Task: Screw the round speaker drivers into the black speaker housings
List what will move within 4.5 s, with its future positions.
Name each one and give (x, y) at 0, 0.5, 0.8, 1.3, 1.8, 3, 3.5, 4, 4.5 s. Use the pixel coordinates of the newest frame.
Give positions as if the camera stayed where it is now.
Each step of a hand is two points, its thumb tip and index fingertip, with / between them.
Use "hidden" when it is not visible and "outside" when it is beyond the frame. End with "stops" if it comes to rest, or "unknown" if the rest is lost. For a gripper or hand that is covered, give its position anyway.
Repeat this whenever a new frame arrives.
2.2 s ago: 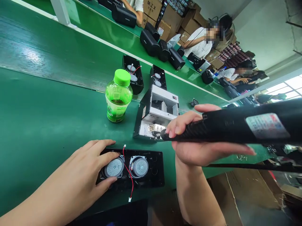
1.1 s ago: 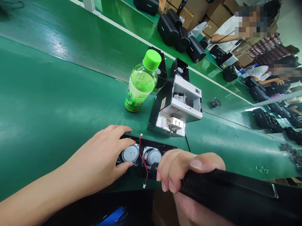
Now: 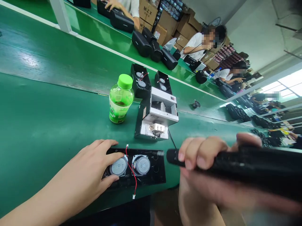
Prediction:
black electric screwdriver: (245, 166) (223, 108) (222, 111) (231, 145) (184, 132) (165, 147) (236, 124) (234, 161) (189, 177)

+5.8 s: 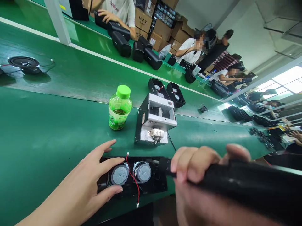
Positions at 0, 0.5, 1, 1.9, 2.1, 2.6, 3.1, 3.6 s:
black electric screwdriver: (250, 182) (218, 122) (183, 144) (165, 149) (159, 156) (233, 138) (218, 127) (155, 210)
black speaker housing with two drivers: (132, 175) (132, 178) (143, 177) (142, 176) (143, 175) (142, 176) (143, 177) (145, 176)
left hand: (113, 181)/(120, 159) (108, 194)/(106, 152) (129, 202)/(119, 151) (130, 204)/(123, 152) (131, 202)/(122, 151) (126, 200)/(119, 151) (127, 201)/(119, 150) (132, 203)/(123, 149)
right hand: (264, 197)/(213, 138) (244, 133)/(190, 111) (221, 169)/(156, 137) (161, 176)/(131, 145) (156, 186)/(132, 151) unknown

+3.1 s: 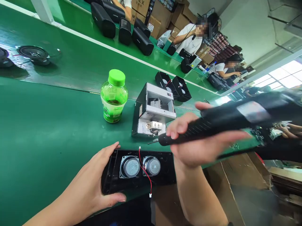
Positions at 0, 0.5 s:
black electric screwdriver: (226, 118) (155, 212)
right hand: (283, 121)/(202, 105) (152, 191)/(124, 201)

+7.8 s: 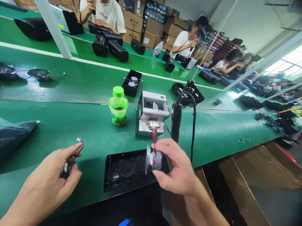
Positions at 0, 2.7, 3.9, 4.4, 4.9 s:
black electric screwdriver: (176, 121) (176, 121) (176, 121) (178, 117) (216, 109)
round speaker driver with wire: (154, 159) (147, 159) (147, 159) (151, 153) (151, 153)
round speaker driver with wire: (67, 168) (130, 169) (128, 166) (126, 168) hidden
left hand: (81, 165)/(78, 147) (124, 172)/(132, 167) (125, 167)/(131, 166) unknown
right hand: (148, 170)/(148, 148) (150, 163)/(150, 166) (150, 170)/(145, 165) (170, 123)/(174, 116) (225, 108)/(195, 102)

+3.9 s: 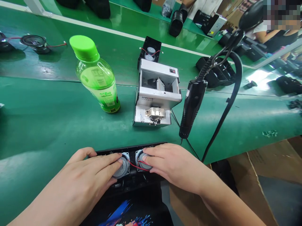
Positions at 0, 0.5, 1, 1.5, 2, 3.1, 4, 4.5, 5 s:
black electric screwdriver: (193, 107) (193, 103) outside hidden hidden hidden hidden (225, 119) (213, 121)
black speaker housing: (130, 168) (130, 168) (129, 166) (129, 164) (121, 167) (126, 165) (119, 165) (119, 168) (117, 168)
round speaker driver with wire: (144, 160) (148, 163) (148, 163) (141, 160) (141, 159) (140, 160) (145, 157) (144, 154) (142, 154)
right hand: (148, 169)/(144, 163) (180, 112)/(187, 101) outside/(244, 74) unknown

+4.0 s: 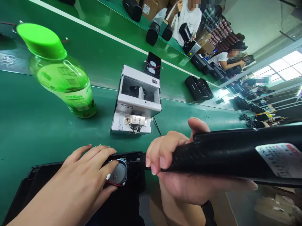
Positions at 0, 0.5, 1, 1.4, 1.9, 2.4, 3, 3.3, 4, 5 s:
black electric screwdriver: (231, 154) (197, 142) (189, 141) (186, 151) (182, 173) (248, 142) (244, 206) (214, 216) (201, 214) outside
black speaker housing: (87, 182) (87, 186) (85, 187) (85, 187) (92, 181) (94, 180) (93, 181) (85, 183) (87, 176) (91, 185)
round speaker driver with wire: (118, 173) (117, 169) (115, 170) (115, 170) (114, 174) (114, 174) (113, 177) (115, 178) (116, 179) (110, 186)

